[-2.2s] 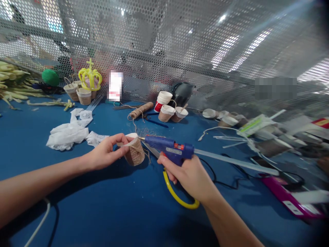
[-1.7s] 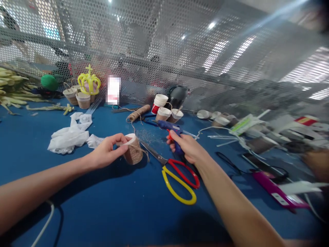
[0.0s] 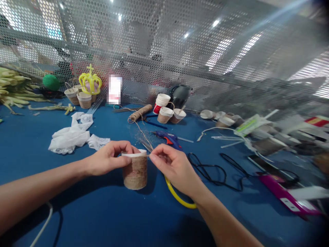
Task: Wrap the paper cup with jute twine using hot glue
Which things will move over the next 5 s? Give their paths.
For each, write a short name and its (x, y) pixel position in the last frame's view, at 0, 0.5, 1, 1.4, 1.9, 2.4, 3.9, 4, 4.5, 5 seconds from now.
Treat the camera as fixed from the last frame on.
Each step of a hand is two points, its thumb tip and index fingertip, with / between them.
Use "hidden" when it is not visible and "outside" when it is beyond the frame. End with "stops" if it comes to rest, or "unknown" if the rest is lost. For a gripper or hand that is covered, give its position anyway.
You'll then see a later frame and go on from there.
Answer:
twine-wrapped paper cup: (135, 170) (135, 173) (136, 176) (134, 174) (136, 173) (133, 175) (132, 152) (131, 146) (134, 152) (135, 155)
left hand: (136, 158)/(129, 161) (136, 159)/(127, 162) (134, 162)/(127, 162) (133, 159)/(128, 161) (134, 168)/(134, 162) (137, 166)/(136, 167) (130, 145)/(125, 149) (128, 141)/(123, 145) (131, 150)/(128, 153) (131, 153)/(128, 155)
right hand: (150, 155)/(152, 160) (149, 157)/(153, 162) (149, 157)/(151, 158) (148, 160)/(146, 161) (145, 161)/(144, 163) (140, 164)/(140, 167) (148, 157)/(146, 159) (142, 166)/(140, 166) (153, 155)/(151, 160) (172, 144)/(174, 144)

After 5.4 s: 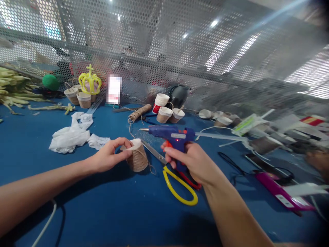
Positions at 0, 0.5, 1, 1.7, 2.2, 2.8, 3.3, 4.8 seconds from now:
blue hot glue gun: (173, 136) (171, 151) (171, 152) (171, 153) (170, 154) (171, 153) (173, 153) (175, 149)
right hand: (164, 147)/(166, 154) (161, 159)/(172, 173) (163, 161)/(167, 170) (161, 162)/(164, 168) (162, 161)/(167, 171) (162, 162)/(167, 171) (163, 162)/(168, 172) (165, 157)/(181, 176)

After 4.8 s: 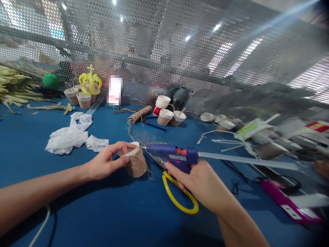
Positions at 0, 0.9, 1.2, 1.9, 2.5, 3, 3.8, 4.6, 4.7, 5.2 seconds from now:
blue hot glue gun: (175, 154) (175, 155) (175, 156) (175, 157) (175, 159) (174, 161) (175, 157) (175, 149) (176, 145) (173, 134)
right hand: (165, 163)/(181, 183) (165, 162)/(183, 187) (165, 164)/(184, 188) (165, 165)/(183, 185) (164, 168)/(177, 185) (163, 169)/(171, 183) (164, 166)/(183, 186) (165, 160)/(178, 176) (167, 155)/(173, 164) (171, 136)/(173, 144)

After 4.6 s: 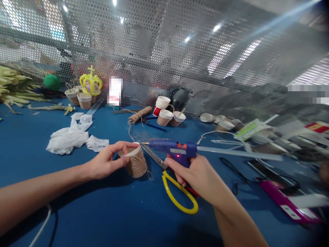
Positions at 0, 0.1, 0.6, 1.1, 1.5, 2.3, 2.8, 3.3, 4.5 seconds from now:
twine-wrapped paper cup: (135, 161) (136, 162) (135, 162) (133, 161) (131, 163) (131, 169) (132, 174) (132, 177) (132, 168)
blue hot glue gun: (175, 149) (176, 145) (173, 135) (169, 140) stops
left hand: (131, 156)/(126, 161) (131, 156)/(126, 161) (131, 157)/(125, 160) (131, 154)/(126, 158) (131, 157)/(125, 159) (132, 160)/(125, 164) (132, 163)/(124, 166) (128, 165)/(123, 164) (131, 163)/(132, 163)
right hand: (165, 160)/(177, 176) (167, 155)/(173, 164) (171, 136)/(173, 144) (144, 155)/(148, 151) (147, 154)/(146, 159) (147, 155)/(150, 160) (147, 157)/(148, 163) (147, 158)/(148, 162) (144, 157)/(145, 154)

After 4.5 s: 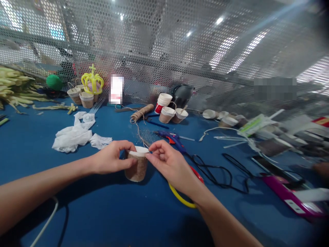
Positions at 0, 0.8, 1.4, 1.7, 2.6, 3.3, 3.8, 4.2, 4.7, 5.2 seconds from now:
twine-wrapped paper cup: (136, 165) (136, 164) (134, 167) (133, 169) (136, 159) (136, 150) stops
blue hot glue gun: (172, 137) (172, 137) (172, 137) (172, 137) (171, 137) (176, 140) (171, 155) (168, 157) (169, 157) (170, 156)
left hand: (135, 160)/(136, 160) (136, 159)/(135, 159) (137, 163)/(139, 162) (136, 161)/(136, 164) (132, 159)/(129, 162) (132, 149)/(131, 153) stops
right hand: (147, 153)/(149, 151) (146, 153)/(151, 159) (143, 155)/(141, 157) (142, 157)/(138, 158) (172, 142)/(173, 139) (164, 147)/(164, 150) (161, 158)/(162, 160) (160, 159)/(158, 163) stops

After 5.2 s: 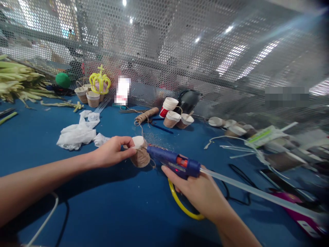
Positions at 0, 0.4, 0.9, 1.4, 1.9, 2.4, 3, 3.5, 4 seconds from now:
blue hot glue gun: (175, 163) (176, 160) (172, 164) (177, 158) (175, 163) (172, 163) (178, 156) (179, 157) (176, 162)
right hand: (165, 165)/(163, 168) (166, 165)/(164, 165) (165, 166)/(162, 170) (169, 160)/(164, 165) (167, 170)/(163, 172) (162, 168)/(162, 172) (167, 162)/(179, 178) (166, 163)/(179, 180) (165, 168)/(176, 183)

